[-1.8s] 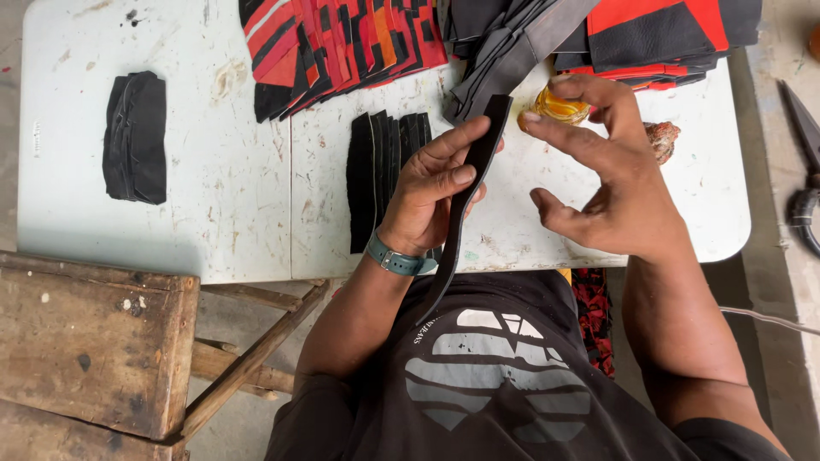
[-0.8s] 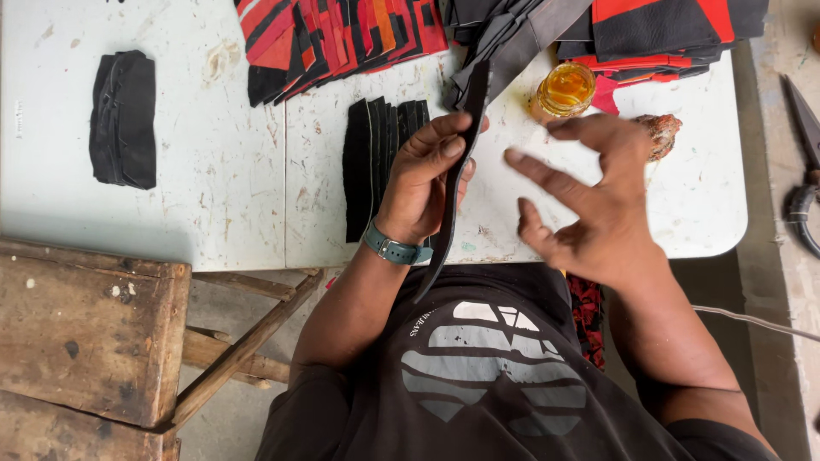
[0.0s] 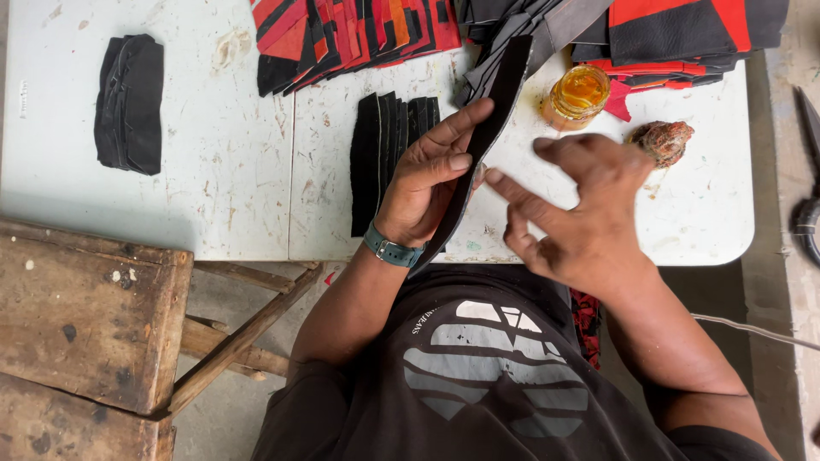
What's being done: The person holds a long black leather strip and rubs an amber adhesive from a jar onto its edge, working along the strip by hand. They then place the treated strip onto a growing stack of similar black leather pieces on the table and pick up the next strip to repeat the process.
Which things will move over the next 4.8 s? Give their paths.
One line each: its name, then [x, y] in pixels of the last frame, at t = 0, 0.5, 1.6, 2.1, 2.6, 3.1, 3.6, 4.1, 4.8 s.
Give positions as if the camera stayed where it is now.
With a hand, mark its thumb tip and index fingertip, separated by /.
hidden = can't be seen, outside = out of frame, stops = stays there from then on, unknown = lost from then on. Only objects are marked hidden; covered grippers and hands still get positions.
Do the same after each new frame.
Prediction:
long black leather strip: [479, 146] [477, 148] [486, 122] [478, 95] [441, 76] [430, 67] [434, 66] [438, 67] [466, 137]
left hand: [464, 165]/[484, 110] [472, 155]/[486, 106] [471, 173]/[480, 113] [466, 183]/[467, 118] [477, 178]/[457, 98] [463, 169]/[436, 77] [466, 182]/[448, 90] [462, 179]/[443, 93] [450, 200]/[465, 120]
right hand: [514, 204]/[487, 171] [521, 214]/[497, 198] [513, 244]/[494, 179] [510, 250]/[489, 195] [515, 258]/[494, 159] [519, 255]/[495, 225] [514, 244]/[490, 205] [507, 245]/[473, 208] [536, 148]/[494, 107]

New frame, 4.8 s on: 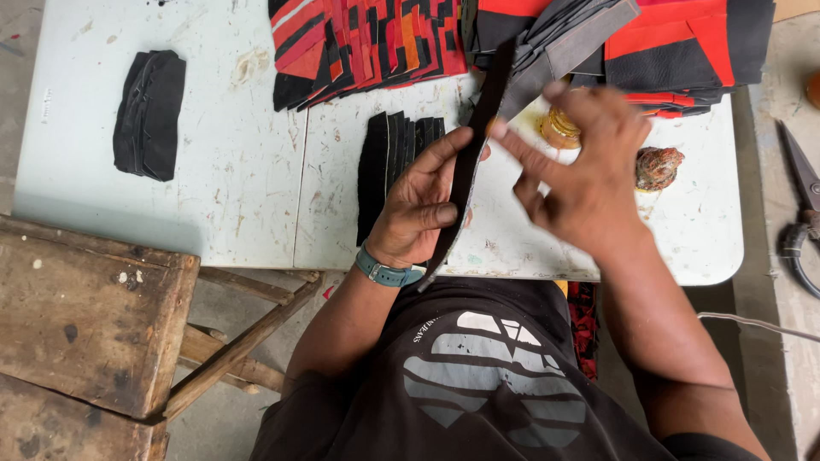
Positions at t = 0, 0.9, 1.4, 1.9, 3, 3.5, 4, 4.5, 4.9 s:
long black leather strip: [471, 154] [370, 159] [374, 183] [365, 179] stops
long black leather strip: hidden hidden [563, 62] [480, 88] [461, 210] [454, 214] [454, 208] [459, 185] [444, 171]
left hand: [453, 214]/[469, 139] [353, 149]/[355, 151] [345, 183]/[370, 176] [488, 127]/[454, 61] [475, 175]/[489, 127] [478, 171]/[494, 127] [479, 161]/[491, 116] [463, 165]/[473, 131] [439, 200]/[437, 152]
right hand: [536, 167]/[498, 127] [628, 47]/[647, 20] [630, 37]/[632, 32] [591, 136]/[596, 77] [539, 214]/[530, 139] [528, 211]/[514, 154] [514, 219]/[484, 186] [591, 160]/[603, 112] [577, 172]/[579, 126]

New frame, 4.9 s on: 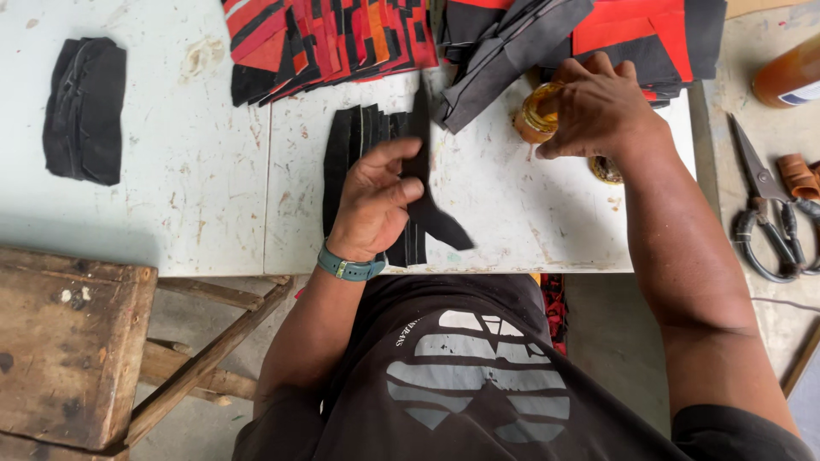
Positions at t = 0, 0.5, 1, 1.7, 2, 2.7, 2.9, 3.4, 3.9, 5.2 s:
long black leather strip: [418, 166] [432, 146] [461, 134] [471, 133] [467, 120] [471, 118] [444, 111] [432, 86] [432, 106] [446, 107]
left hand: [414, 197]/[410, 148] [419, 187]/[419, 143] [437, 187]/[455, 114] [443, 191]/[460, 117] [443, 188]/[456, 125] [443, 189]/[452, 128] [442, 172]/[440, 135] [449, 173]/[430, 92] [437, 179]/[430, 115] [432, 165]/[443, 92]
right hand: [545, 164]/[545, 119] [560, 151]/[542, 107] [515, 215]/[512, 135] [504, 204]/[488, 153] [490, 230]/[473, 193] [481, 238]/[467, 177] [505, 263]/[492, 177] [480, 241]/[467, 171] [561, 138]/[562, 110] [476, 273]/[455, 247]

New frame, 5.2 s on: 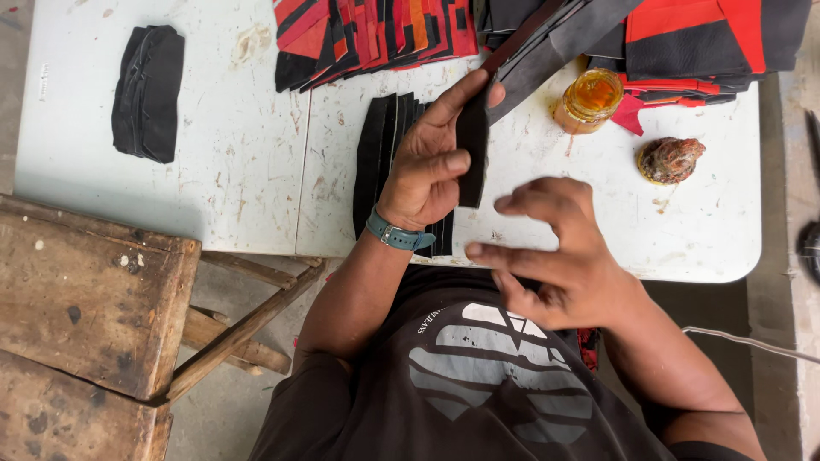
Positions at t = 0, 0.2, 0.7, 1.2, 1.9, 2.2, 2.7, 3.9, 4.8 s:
long black leather strip: [479, 96] [484, 105] [490, 120] [408, 106] [361, 142] [374, 167] [363, 162] stops
long black leather strip: hidden hidden hidden hidden hidden [582, 46] [508, 89] [464, 212] [453, 218]
left hand: [464, 156]/[481, 82] [469, 164]/[482, 96] [470, 184]/[491, 102] [391, 151]/[371, 89] [350, 130]/[358, 124] [358, 163]/[373, 162] [499, 107]/[477, 45] [482, 170]/[491, 114] [480, 169]/[494, 118]
right hand: [501, 269]/[481, 241] [514, 243]/[507, 194] [512, 215]/[490, 178] [660, 88]/outside [632, 35]/outside [637, 20]/[662, 2] [606, 123]/[622, 23] [533, 219]/[536, 138] [536, 200]/[525, 146]

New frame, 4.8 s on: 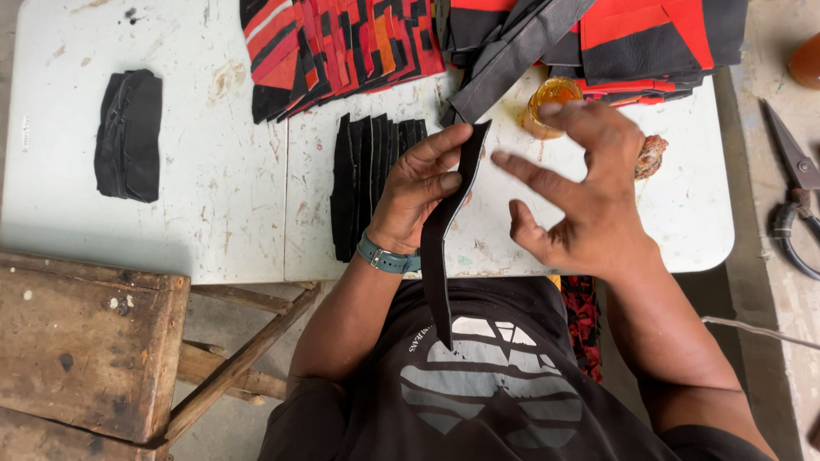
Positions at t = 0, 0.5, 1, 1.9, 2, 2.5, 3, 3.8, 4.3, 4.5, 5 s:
long black leather strip: [437, 230] [437, 231] [457, 207] [457, 196] [458, 205] [465, 177] [455, 164] [461, 151] [461, 140] [442, 142] [432, 136]
left hand: [458, 180]/[467, 130] [458, 182]/[468, 136] [458, 188]/[462, 123] [461, 179]/[472, 118] [462, 180]/[473, 122] [459, 196]/[462, 150] [454, 188]/[454, 126] [449, 193]/[460, 128] [446, 203]/[450, 141] [441, 196]/[431, 167] [428, 207]/[421, 151]
right hand: [514, 207]/[495, 156] [512, 197]/[491, 156] [504, 240]/[501, 193] [507, 210]/[484, 166] [508, 220]/[480, 182] [576, 139]/[575, 101] [539, 226]/[525, 162] [485, 227]/[473, 167] [567, 159]/[577, 112] [578, 148]/[569, 100] [612, 148]/[596, 104]

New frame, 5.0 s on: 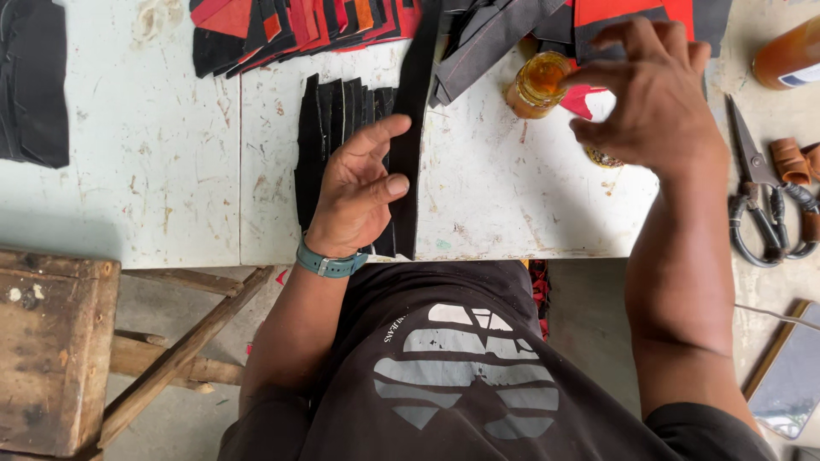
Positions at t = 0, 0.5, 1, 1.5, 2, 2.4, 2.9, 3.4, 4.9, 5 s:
long black leather strip: [410, 109] [462, 107] [454, 107] [428, 88] [411, 86] [427, 68] [414, 58] [441, 78] [459, 120] [458, 126]
left hand: [404, 186]/[397, 125] [440, 183]/[453, 103] [443, 164]/[439, 115] [430, 161]/[423, 96] [420, 161]/[406, 106] [441, 158]/[420, 83] [433, 159]/[403, 60] [432, 186]/[431, 77] [440, 184]/[449, 99] [441, 183]/[454, 97]
right hand: [584, 132]/[573, 87] [502, 229]/[481, 174] [496, 242]/[477, 201] [549, 138]/[550, 95] [551, 108]/[578, 65] [514, 254]/[464, 139] [468, 224]/[461, 173] [472, 184]/[464, 132] [490, 188]/[462, 158] [495, 175]/[470, 141]

